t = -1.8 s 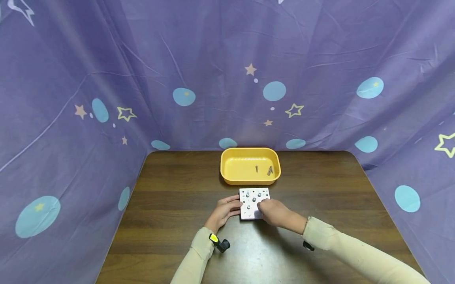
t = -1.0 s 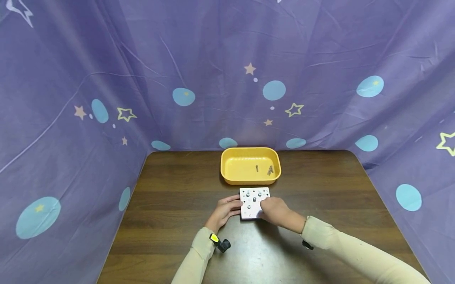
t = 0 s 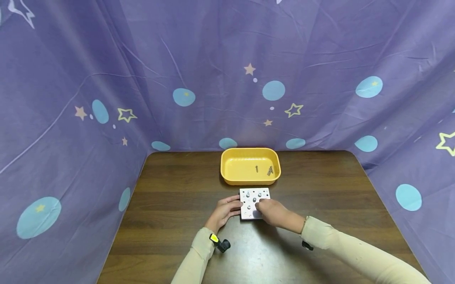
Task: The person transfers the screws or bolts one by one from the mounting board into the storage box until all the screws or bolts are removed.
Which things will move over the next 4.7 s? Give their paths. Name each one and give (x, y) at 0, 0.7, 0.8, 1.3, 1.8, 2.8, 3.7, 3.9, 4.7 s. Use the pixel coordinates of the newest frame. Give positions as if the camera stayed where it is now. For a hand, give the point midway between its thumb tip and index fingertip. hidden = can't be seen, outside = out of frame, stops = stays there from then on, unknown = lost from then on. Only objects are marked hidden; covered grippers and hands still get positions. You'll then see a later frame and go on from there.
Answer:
small metal bolt: hidden hidden hidden hidden hidden (261, 193) (265, 164) (264, 166) (262, 170)
right hand: (257, 214) (257, 213) (257, 214) (258, 214) (257, 215) (260, 195) (259, 158) (258, 159) (257, 165)

